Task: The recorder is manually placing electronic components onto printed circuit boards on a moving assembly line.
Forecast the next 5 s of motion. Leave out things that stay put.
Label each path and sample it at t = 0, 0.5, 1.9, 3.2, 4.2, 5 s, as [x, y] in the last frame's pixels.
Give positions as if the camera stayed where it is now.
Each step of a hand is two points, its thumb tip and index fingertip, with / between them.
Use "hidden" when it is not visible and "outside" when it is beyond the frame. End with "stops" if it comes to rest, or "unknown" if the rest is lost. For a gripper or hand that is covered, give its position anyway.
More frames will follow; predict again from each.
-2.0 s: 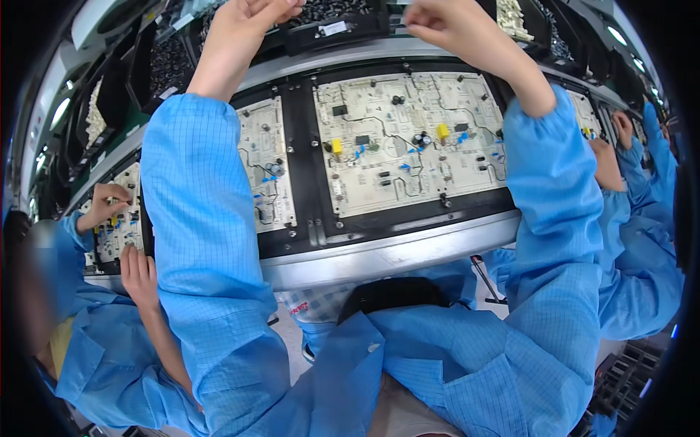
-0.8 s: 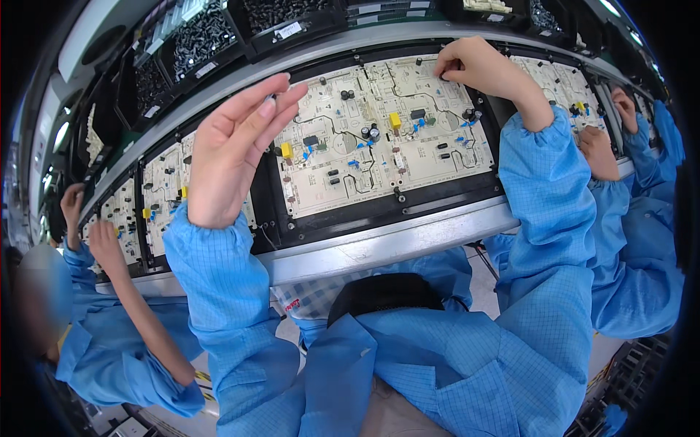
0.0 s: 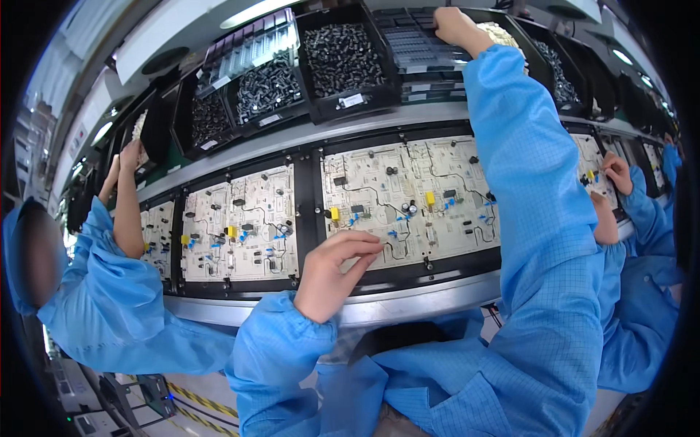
black rectangular component: hidden hidden hidden [450, 153] [425, 162] [422, 162]
left hand: [371, 258]/[378, 247] [382, 256]/[387, 239] [374, 253]/[374, 244] [382, 254]/[386, 244] [383, 241]/[371, 231] [242, 102]/[239, 100]
right hand: [443, 29]/[440, 27] [419, 22]/[420, 24] unknown

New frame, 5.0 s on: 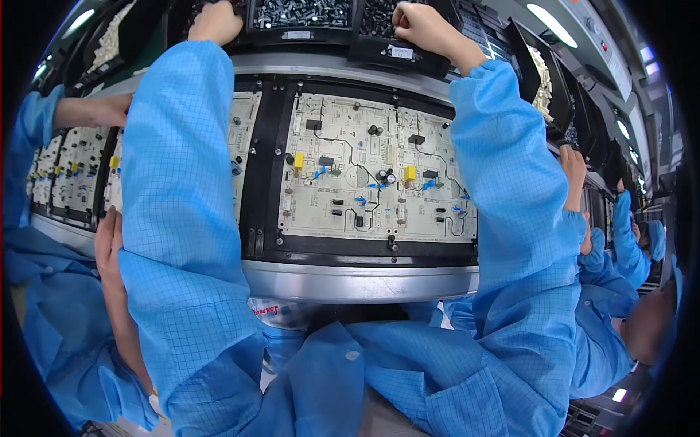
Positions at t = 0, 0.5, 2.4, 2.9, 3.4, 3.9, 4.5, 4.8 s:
small black capacitor: hidden hidden [410, 119] [407, 119] [411, 130] [405, 151] hidden hidden
left hand: [228, 12]/[224, 9] [219, 20]/[211, 24] [398, 116]/[403, 106] [395, 114]/[395, 99] [397, 125]/[400, 113] [395, 147]/[401, 135] [387, 165]/[386, 159] [389, 164]/[386, 159]
right hand: [399, 28]/[400, 23] [441, 49]/[444, 43] [472, 224]/[478, 221] [471, 230]/[466, 221] [464, 228]/[466, 223] [467, 226]/[468, 215] [429, 29]/[434, 19] [424, 33]/[430, 30]

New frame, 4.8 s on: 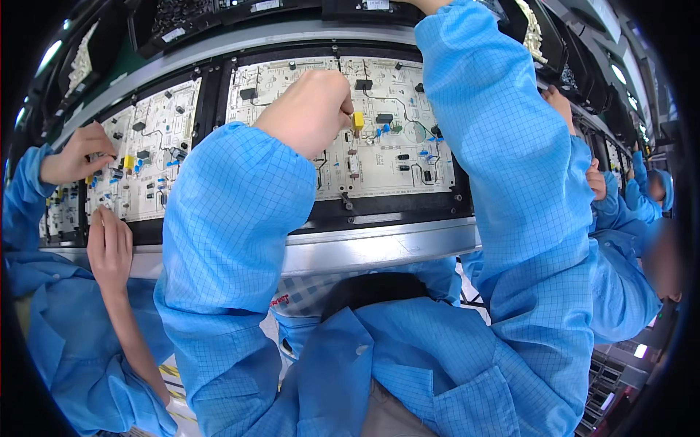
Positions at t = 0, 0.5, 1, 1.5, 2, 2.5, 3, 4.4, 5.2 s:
small black capacitor: hidden hidden [487, 69] [537, 109] [526, 107] [528, 114] [524, 109] hidden hidden
small black capacitor: hidden hidden hidden hidden hidden hidden outside [495, 114] [498, 131]
left hand: [343, 118]/[340, 114] [342, 115]/[339, 99] [201, 1]/outside [187, 11]/[186, 10] [190, 7]/[185, 9] outside outside [491, 120]/[492, 112] [495, 133]/[493, 129]
right hand: outside outside [489, 74]/[496, 67] [542, 112]/[542, 108] [529, 107]/[527, 102] [534, 111]/[530, 105] [527, 111]/[526, 107] [533, 106]/[529, 97] [467, 11]/outside

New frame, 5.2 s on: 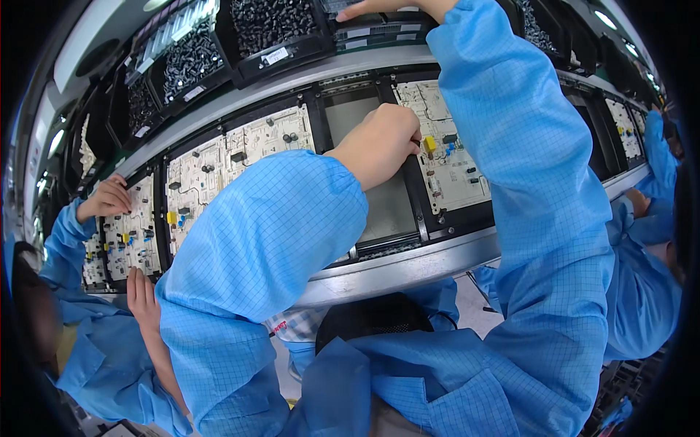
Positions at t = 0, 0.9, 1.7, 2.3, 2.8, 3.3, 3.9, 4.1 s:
black rectangular component: hidden hidden hidden [445, 40] [465, 98] [432, 94] [452, 115] [442, 108]
small black capacitor: hidden hidden hidden hidden hidden [221, 57] [207, 43] [207, 44]
left hand: [412, 147]/[412, 142] [410, 148]/[416, 144] [355, 125]/[355, 94] [212, 63]/[202, 64] [216, 62]/[207, 63] [217, 59]/[213, 54] [205, 47]/[202, 39] [208, 49]/[202, 39]
right hand: [348, 17]/outside outside outside [454, 41]/[453, 30] [470, 98]/[465, 89] [437, 94]/[429, 86] [459, 117]/[453, 107] [447, 108]/[441, 99]

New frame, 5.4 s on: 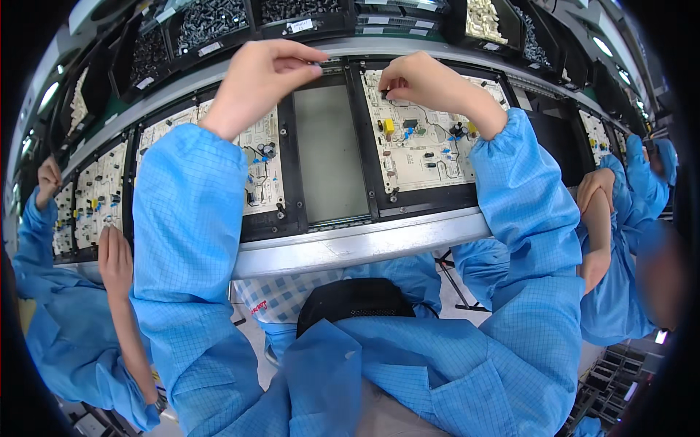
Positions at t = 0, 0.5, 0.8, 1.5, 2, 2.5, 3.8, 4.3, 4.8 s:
small black capacitor: [320, 64] [431, 165] [442, 169] [433, 168] hidden hidden hidden hidden hidden
left hand: [316, 72]/[323, 61] [425, 171]/[429, 161] [439, 174]/[440, 163] [425, 171]/[424, 164] [434, 159]/[437, 157] [433, 169]/[439, 167] [386, 265]/[385, 252] [173, 131]/[178, 126] [410, 178]/[403, 166]
right hand: [390, 94]/[384, 86] [436, 85]/[430, 68] [506, 143]/[504, 128] [531, 236]/[533, 227] [505, 259]/[508, 251] [558, 113]/[567, 89] [451, 277]/[448, 273] [512, 203]/[508, 203] [490, 213]/[484, 212]

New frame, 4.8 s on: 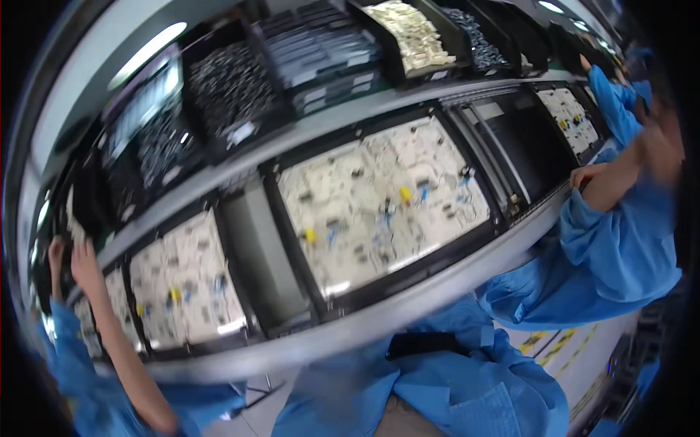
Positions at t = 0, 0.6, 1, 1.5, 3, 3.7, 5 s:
black bin of cream connectors: [409, 38] [409, 38] [417, 14] [379, 19] [381, 20] [392, 11] [432, 30]
black bin of dark blue capacitors: [477, 39] [477, 39] [477, 39] [477, 39] [477, 39] [480, 19] [479, 12]
black bin of white connectors: [589, 79] [589, 79] [515, 36] [502, 36] [521, 27] [528, 26] hidden
left hand: [379, 238]/[369, 227] [450, 345]/[455, 320] [459, 46]/[430, 28] [435, 33]/[424, 47] [443, 30]/[433, 49] [458, 13]/[445, 29] [314, 53]/[286, 33]
right hand: [479, 235]/[474, 235] [530, 214]/[525, 215] [533, 39]/[543, 32] [513, 28]/[518, 27] [519, 6]/[527, 6] [504, 18]/[506, 12] [481, 35]/[483, 24]

